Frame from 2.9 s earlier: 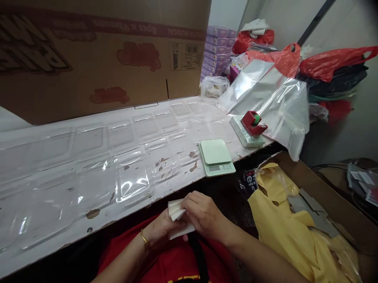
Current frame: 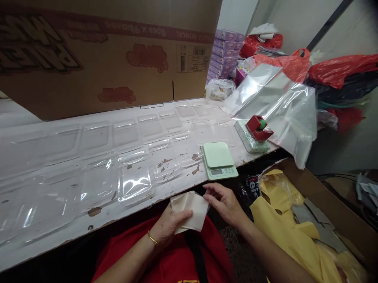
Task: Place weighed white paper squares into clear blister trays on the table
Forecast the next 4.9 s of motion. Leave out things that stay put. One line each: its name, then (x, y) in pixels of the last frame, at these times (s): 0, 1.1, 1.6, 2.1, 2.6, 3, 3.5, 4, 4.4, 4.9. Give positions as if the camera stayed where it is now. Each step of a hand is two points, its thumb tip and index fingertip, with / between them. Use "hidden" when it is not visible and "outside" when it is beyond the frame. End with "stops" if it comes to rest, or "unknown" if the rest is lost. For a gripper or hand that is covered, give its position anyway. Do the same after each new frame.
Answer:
thin stack of white paper squares: (186, 211) (187, 212) (186, 211) (178, 218) (172, 215) (171, 213) (176, 210) (187, 205) (185, 210) (187, 210)
small batch of white paper squares: (197, 211) (197, 212) (198, 213) (227, 162) (219, 153) stops
left hand: (194, 210)/(194, 196) (193, 210)/(193, 197) (194, 212)/(196, 198) (179, 215)/(185, 204) (175, 212)/(179, 200) (175, 210)/(178, 198) (181, 208)/(183, 195) (193, 203)/(199, 198) (197, 211)/(197, 199) (195, 211)/(197, 198)
right hand: (208, 196)/(205, 189) (225, 182)/(223, 172) (202, 203)/(201, 202) (235, 155)/(235, 155) (223, 145)/(224, 146) (222, 148)/(222, 145) (236, 143)/(234, 142) (195, 190)/(189, 181) (194, 205)/(186, 194) (196, 206)/(188, 197)

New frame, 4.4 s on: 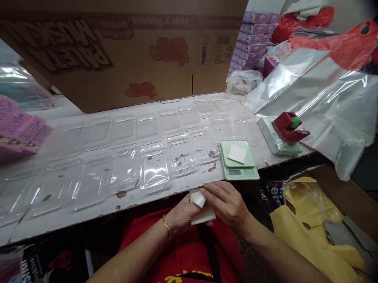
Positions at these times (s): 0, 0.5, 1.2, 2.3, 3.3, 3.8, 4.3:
thin stack of white paper squares: (201, 207) (203, 207) (203, 206) (197, 204) (194, 204) (194, 199) (195, 185)
small batch of white paper squares: (237, 153) (237, 153) (237, 153) (237, 153) (237, 151) (244, 146) (246, 127)
left hand: (213, 209)/(213, 196) (211, 209)/(213, 196) (209, 210)/(212, 197) (205, 202)/(210, 191) (201, 202)/(205, 191) (202, 193)/(205, 186) (201, 175)/(205, 173)
right hand: (210, 202)/(202, 191) (213, 204)/(204, 193) (214, 199)/(206, 194) (247, 143)/(245, 139) (239, 151)/(238, 140) (248, 143)/(249, 142) (249, 126)/(248, 120)

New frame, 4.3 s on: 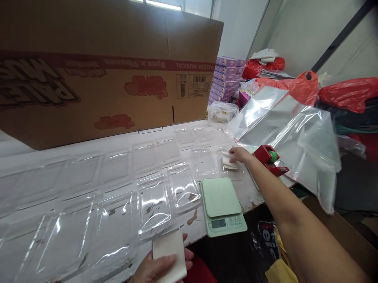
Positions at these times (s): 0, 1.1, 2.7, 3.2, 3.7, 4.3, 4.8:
thin stack of white paper squares: (169, 256) (192, 259) (223, 192) stops
left hand: (174, 251)/(182, 238) outside/(203, 274) (215, 276)/(214, 269) (225, 276)/(224, 273) (209, 275)/(208, 271) outside outside
right hand: (232, 161)/(230, 155) (212, 269)/(201, 271) unknown

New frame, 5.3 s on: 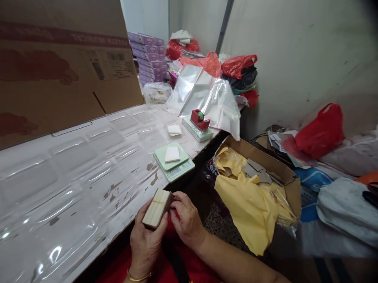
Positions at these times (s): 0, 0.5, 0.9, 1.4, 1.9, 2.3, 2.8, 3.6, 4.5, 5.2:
thick stack of white paper squares: (157, 208) (149, 208) (154, 220) (160, 220) (155, 221) (143, 244) (136, 242) (143, 235) (147, 225) (144, 233)
thin rubber band: (158, 202) (149, 201) (172, 205) hidden hidden hidden hidden hidden hidden hidden
grey cardboard square: (167, 211) (157, 209) (157, 222) (162, 222) (159, 222) (145, 243) (140, 240) hidden hidden hidden
left hand: (165, 213)/(151, 200) (152, 209)/(144, 200) (150, 218)/(151, 206) (152, 222)/(156, 210) (140, 228)/(151, 207) (132, 249)/(157, 225) (129, 246)/(150, 219) (131, 242)/(151, 207) (145, 231)/(150, 197) (143, 241)/(148, 201)
right hand: (174, 210)/(169, 208) (169, 210)/(166, 211) (179, 203)/(181, 207) (246, 173)/(248, 173) (163, 213)/(158, 200) (143, 238)/(139, 219) (139, 269)/(126, 223) (235, 167)/(240, 157) (155, 213)/(147, 205) (156, 216)/(149, 218)

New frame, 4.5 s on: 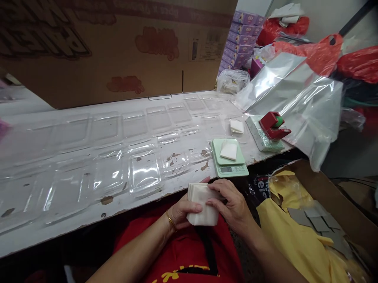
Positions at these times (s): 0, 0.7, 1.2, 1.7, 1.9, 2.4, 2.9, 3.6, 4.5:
thick stack of white paper squares: (203, 204) (200, 210) (199, 207) (200, 201) (199, 197) (199, 199) (200, 199) (203, 203) (194, 198)
few white paper squares: hidden (205, 204) (205, 203) (213, 199) (228, 162) (228, 152) stops
left hand: (200, 208)/(206, 179) (200, 217)/(204, 182) (199, 214)/(203, 180) (197, 200)/(206, 178) (195, 198)/(203, 177) (196, 200)/(201, 178) (198, 200)/(204, 178) (200, 204)/(204, 179) (189, 194)/(200, 179)
right hand: (212, 199)/(208, 188) (214, 203)/(208, 200) (214, 204)/(211, 207) (220, 187)/(220, 191) (230, 157)/(232, 158) (230, 146)/(230, 137) (238, 147)/(235, 142) (210, 197)/(206, 189) (201, 210)/(196, 206)

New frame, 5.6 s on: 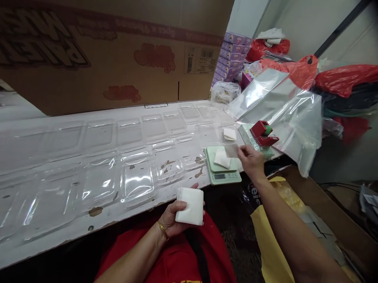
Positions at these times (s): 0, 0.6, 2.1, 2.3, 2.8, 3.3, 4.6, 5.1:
right hand: (236, 151)/(237, 153) (246, 159)/(242, 158) (221, 162)/(221, 162) (220, 163)/(222, 164) (221, 160)/(220, 160) (226, 152)/(225, 153) stops

